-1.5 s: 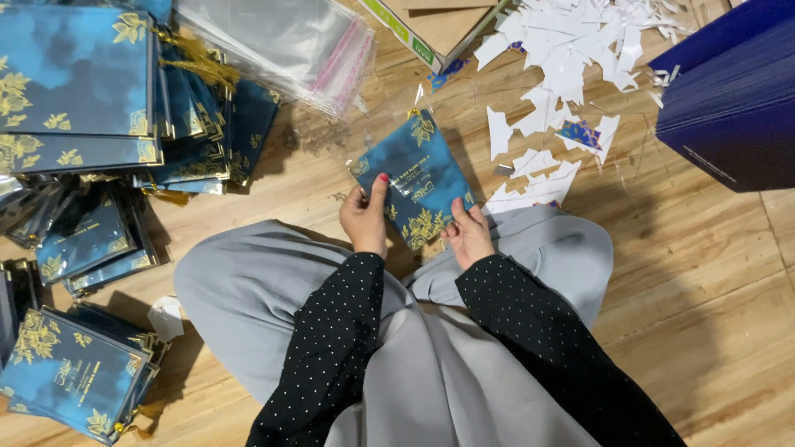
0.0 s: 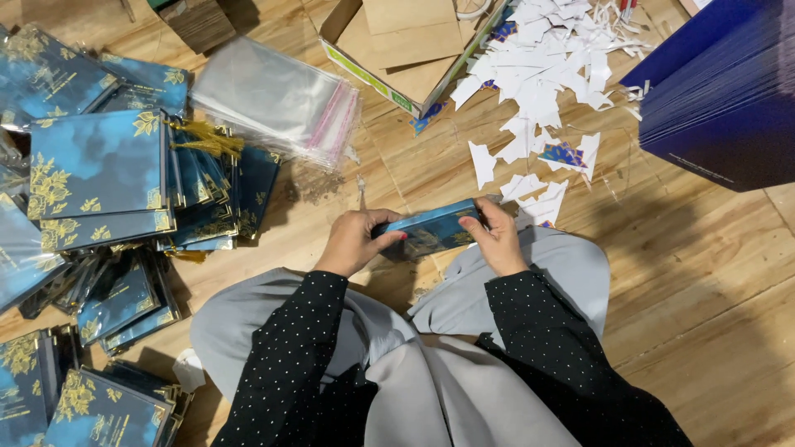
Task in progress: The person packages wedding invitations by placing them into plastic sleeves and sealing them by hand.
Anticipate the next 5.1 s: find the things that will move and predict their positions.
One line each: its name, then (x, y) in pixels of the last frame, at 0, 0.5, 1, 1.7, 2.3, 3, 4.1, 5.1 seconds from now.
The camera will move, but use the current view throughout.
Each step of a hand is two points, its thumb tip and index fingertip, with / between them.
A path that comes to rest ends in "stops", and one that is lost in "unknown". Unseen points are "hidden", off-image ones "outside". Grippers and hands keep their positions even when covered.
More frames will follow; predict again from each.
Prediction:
blue invitation with gold leaves: (430, 228) (433, 216) (403, 227) (393, 220) (399, 221) (402, 221) (380, 215) (369, 202)
clear plastic sleeve: (430, 231) (433, 222) (403, 233) (401, 222) (401, 218) (400, 215) (382, 197) (372, 188)
left hand: (402, 236)/(400, 226) (417, 227)/(417, 207) (403, 224)/(392, 205) (343, 208)/(352, 207) (364, 216)/(362, 208) (372, 223)/(372, 219) (341, 198)/(337, 181) (332, 201)/(336, 195)
right hand: (457, 219)/(460, 214) (443, 201)/(446, 180) (404, 217)/(408, 189) (426, 189)/(441, 181) (426, 197)/(428, 181) (431, 186)/(433, 172) (397, 221)/(399, 203) (411, 188)/(417, 191)

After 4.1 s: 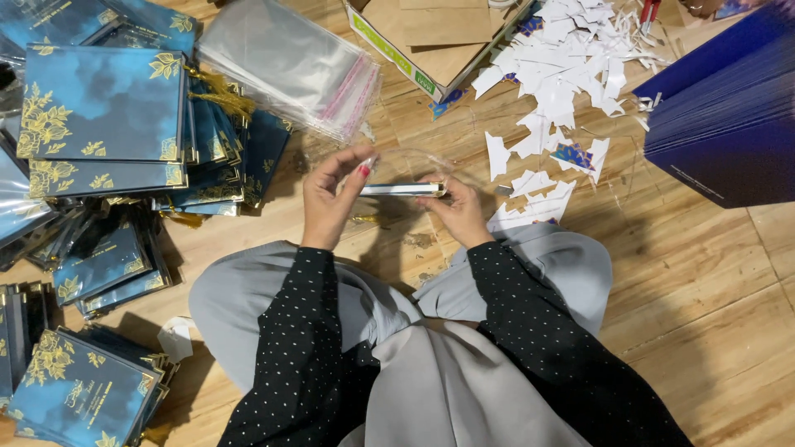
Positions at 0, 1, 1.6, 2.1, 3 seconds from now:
blue invitation with gold leaves: (401, 192) (400, 177) (415, 202) (363, 167) (371, 147)
clear plastic sleeve: (407, 174) (407, 163) (447, 155) (427, 196) (416, 186)
left hand: (371, 169)/(367, 150) (365, 170)/(370, 165) (393, 179)/(390, 169) (416, 157)/(415, 148) (369, 186)/(361, 180)
right hand: (414, 201)/(419, 182) (444, 168)/(451, 172) (485, 156)/(488, 159) (437, 226)/(439, 230) (396, 236)/(395, 205)

